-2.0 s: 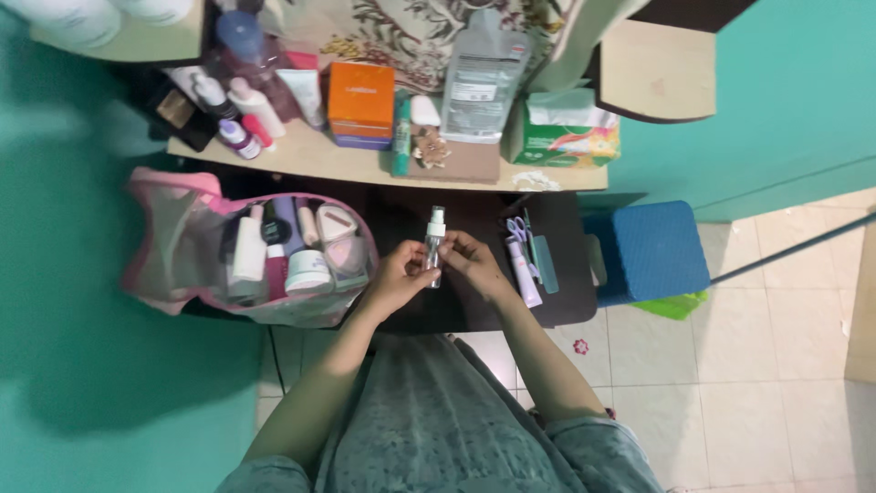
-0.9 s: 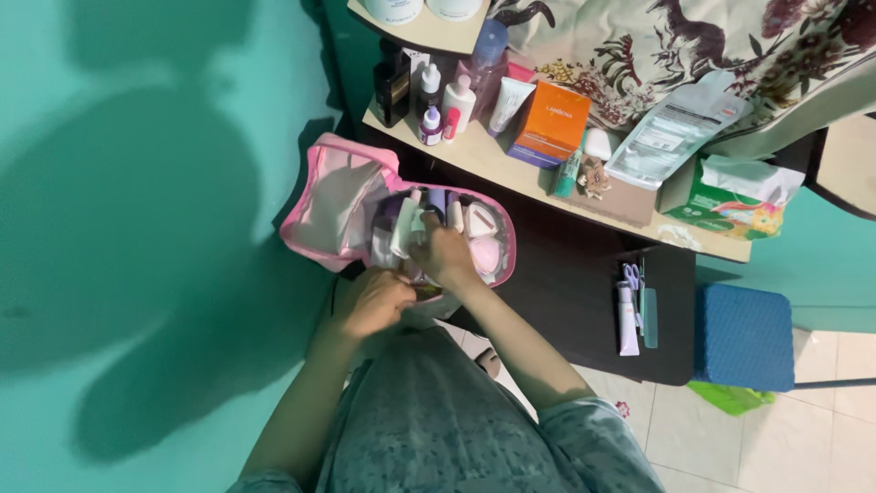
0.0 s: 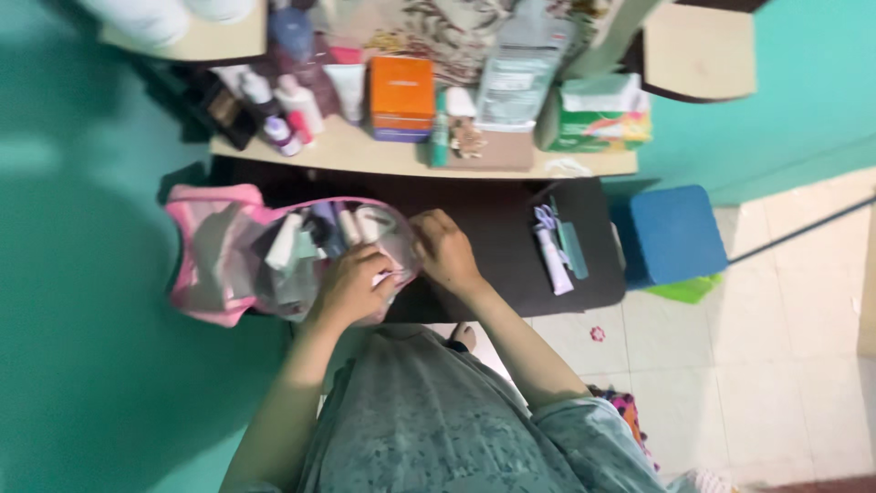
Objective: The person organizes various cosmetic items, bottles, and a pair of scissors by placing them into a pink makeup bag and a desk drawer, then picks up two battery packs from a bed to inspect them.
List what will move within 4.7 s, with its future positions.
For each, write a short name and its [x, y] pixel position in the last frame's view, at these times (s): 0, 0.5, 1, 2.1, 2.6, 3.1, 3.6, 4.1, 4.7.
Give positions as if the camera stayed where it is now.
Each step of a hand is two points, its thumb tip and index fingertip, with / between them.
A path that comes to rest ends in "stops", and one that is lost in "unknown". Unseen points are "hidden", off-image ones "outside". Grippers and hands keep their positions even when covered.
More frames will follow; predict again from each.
lavender cream tube: [553, 260] [566, 252] [526, 253] [504, 251] [385, 250] [363, 250] [359, 225] [365, 115] [364, 113]
pink cosmetic tube: [345, 56] [345, 56] [345, 56] [345, 56] [345, 56] [345, 56] [345, 56] [345, 56] [413, 42]
light blue comb: [572, 251] [600, 237] [606, 272] stops
left hand: [396, 278]/[393, 270] [522, 286]/[516, 276] [500, 271]/[505, 238] [455, 260]/[458, 245] [389, 277]/[387, 247] [383, 270]/[374, 245] [379, 251]/[372, 235] [383, 243]/[378, 231] [390, 239]/[384, 229]
right hand: [416, 241]/[412, 224] [555, 271]/[567, 246] [503, 269]/[508, 241] [500, 230]/[491, 217] [417, 211]/[414, 213] [402, 222]/[397, 211] [403, 197]/[417, 144] [417, 100]/[425, 80] [433, 59]/[428, 38]

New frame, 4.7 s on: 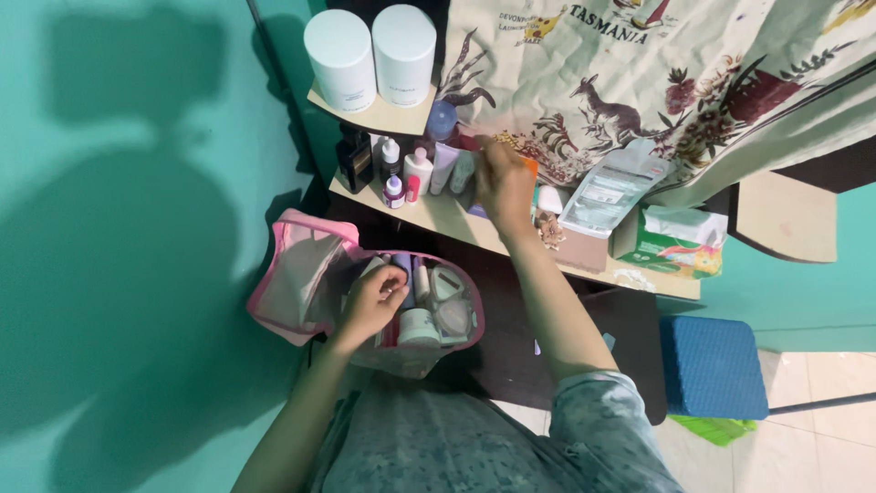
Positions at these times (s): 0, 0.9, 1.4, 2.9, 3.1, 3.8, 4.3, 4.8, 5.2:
pink cosmetic tube: [467, 140] [509, 149] [428, 226] [438, 225] [437, 230] [461, 199] [485, 192] stops
white cosmetic tube: [463, 171] [463, 171] [462, 177] [477, 182] [471, 162] [471, 162] hidden hidden hidden
left hand: [406, 289]/[403, 278] [448, 247]/[443, 226] [428, 256]/[428, 242] [439, 247]/[434, 232] [438, 249]/[435, 232] [426, 279]/[423, 258] [454, 287]/[446, 239] [526, 355]/[541, 310] [564, 385]/[578, 352]
right hand: [478, 155]/[478, 139] [547, 156]/[545, 152] [473, 176]/[477, 151] [486, 187]/[496, 161] [447, 224]/[449, 201] [463, 207]/[460, 205] [482, 242]/[483, 217] [543, 336]/[554, 308] [580, 372]/[588, 354]

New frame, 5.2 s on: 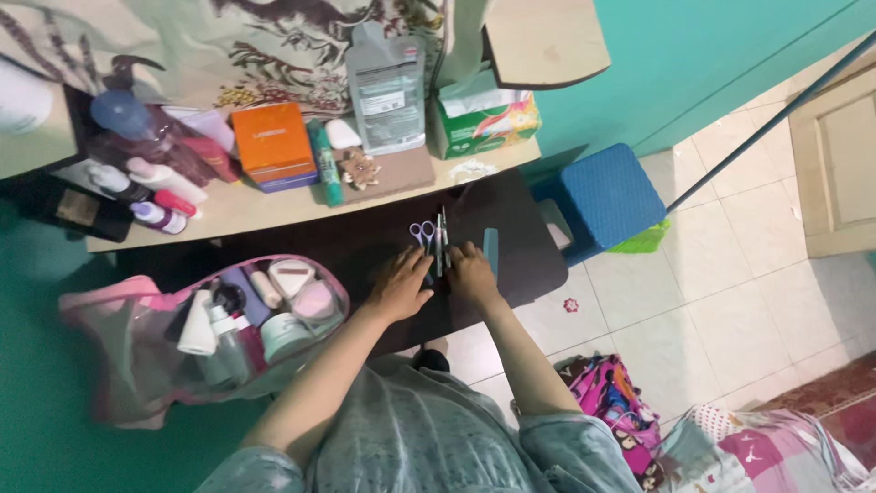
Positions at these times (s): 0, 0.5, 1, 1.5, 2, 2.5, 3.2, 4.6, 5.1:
pink cosmetic pen with teal cap: [439, 246] [420, 231] [398, 243] [361, 253] [260, 294] [274, 301] hidden hidden hidden
thin metal-tipped makeup tool: [446, 240] [432, 239] [428, 229] [382, 238] [302, 309] [303, 322] hidden hidden hidden
small purple-handled scissors: [423, 236] [423, 236] [423, 236] [423, 236] [423, 236] [423, 236] [423, 236] [312, 250] [276, 284]
left hand: [430, 293]/[429, 256] [429, 262]/[428, 249] [399, 270]/[391, 254] [367, 287]/[357, 264] [267, 334]/[247, 316] [286, 335]/[271, 326] [303, 342]/[293, 317] [261, 313]/[255, 307] [277, 317]/[256, 301]
right hand: [449, 269]/[448, 248] [443, 258]/[436, 242] [429, 259]/[426, 245] [403, 260]/[387, 249] [312, 334]/[291, 329] [292, 342]/[280, 322] [323, 322]/[308, 312] [327, 286]/[317, 252] [284, 318]/[276, 295]

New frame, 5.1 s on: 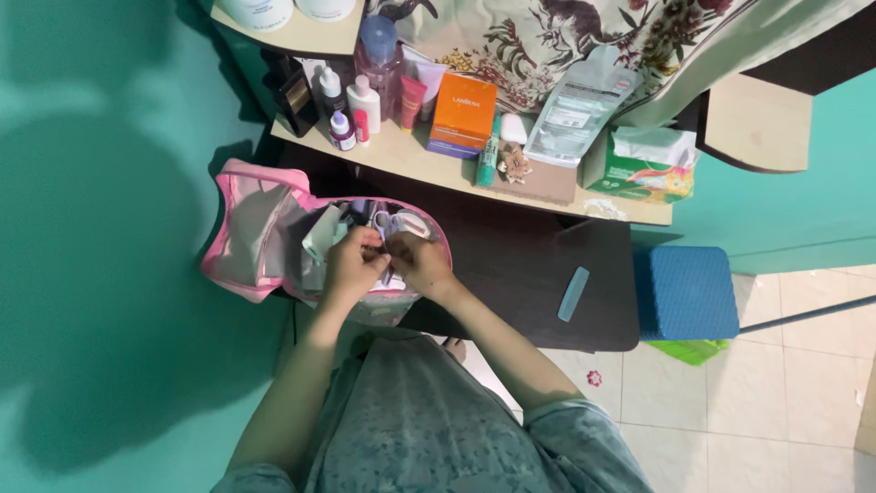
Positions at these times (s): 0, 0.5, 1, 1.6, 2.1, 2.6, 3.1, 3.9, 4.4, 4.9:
small purple-handled scissors: [387, 231] [357, 234] stops
light blue comb: [574, 294] [574, 294] [606, 279] [576, 279] [541, 269] [437, 241] [480, 208] [557, 158] [534, 162] [523, 144]
small white rounded case: [513, 129] [513, 129] [513, 129] [513, 129] [513, 129] [513, 129] [513, 129] [513, 129] [513, 129] [480, 132]
left hand: [387, 257]/[376, 237] [451, 253]/[449, 241] [574, 302]/[584, 281] [549, 294]/[555, 277] [518, 277]/[514, 270] [411, 250]/[404, 250] [423, 237]/[418, 233] [496, 221]/[503, 192] [488, 197]/[494, 183] [490, 222]/[500, 189]
right hand: [392, 260]/[393, 239] [460, 250]/[458, 234] [580, 299]/[586, 288] [592, 315]/[593, 296] [540, 272]/[537, 262] [467, 231]/[465, 216] [506, 218]/[505, 206] [571, 171]/[571, 162] [540, 177]/[541, 169] [499, 164]/[494, 139]

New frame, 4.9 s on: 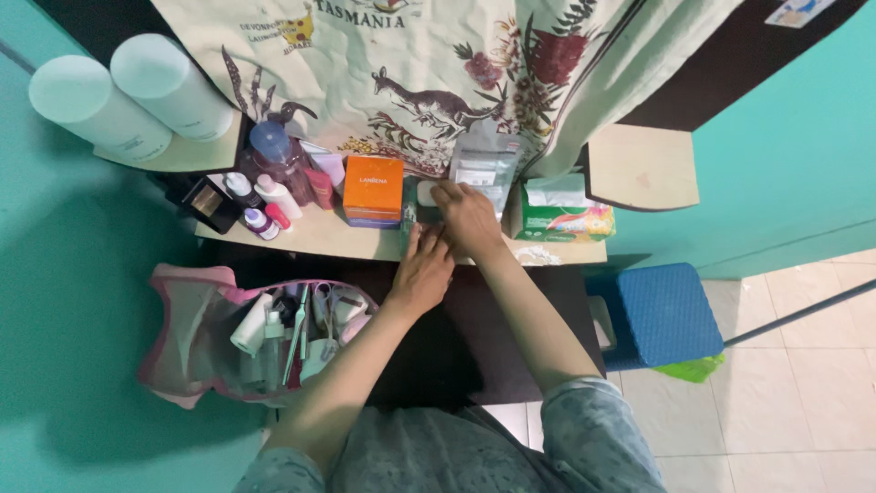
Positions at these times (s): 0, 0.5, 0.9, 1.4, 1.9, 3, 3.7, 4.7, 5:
small white rounded case: [428, 192] [426, 182] [446, 182] [470, 216] [482, 225] [434, 184] [440, 183] stops
left hand: [449, 275]/[454, 242] [450, 274]/[453, 243] [458, 276]/[458, 236] [460, 278]/[451, 228] [438, 253]/[434, 224] [446, 277]/[443, 238] [415, 259]/[428, 243] stops
right hand: [447, 220]/[439, 198] [429, 193]/[428, 184] [445, 194]/[446, 165] [469, 212]/[475, 194] [485, 220]/[485, 204] [445, 185]/[437, 164] [439, 182]/[447, 171] [443, 205]/[443, 196] [440, 247]/[446, 220]

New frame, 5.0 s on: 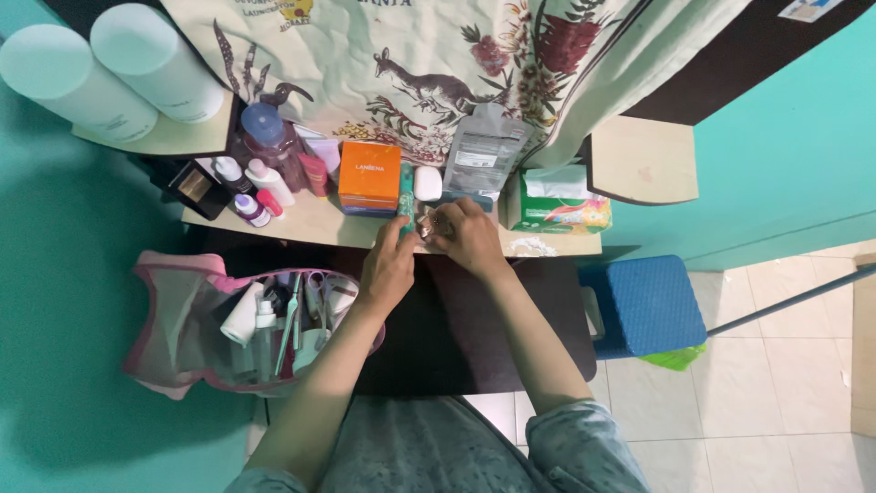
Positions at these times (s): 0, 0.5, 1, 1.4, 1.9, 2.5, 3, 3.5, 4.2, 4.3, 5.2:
small pink flower ornament: hidden hidden [593, 416] [593, 416] [593, 416] [593, 416] [593, 416] [593, 416] [585, 433] [590, 441] [727, 475]
left hand: [409, 252]/[415, 237] [418, 256]/[418, 236] [450, 285]/[443, 247] [555, 342]/[572, 300] [662, 451]/[706, 421] outside/[714, 483] [636, 470]/[656, 461] [602, 442]/[613, 439] [615, 446]/[620, 441] [623, 454]/[626, 448] outside
right hand: [431, 240]/[438, 212] [432, 240]/[434, 213] [475, 276]/[495, 240] [576, 343]/[618, 315] [678, 488]/outside outside outside [624, 478]/[647, 475] [616, 460]/[635, 459] [633, 465]/[641, 466] outside

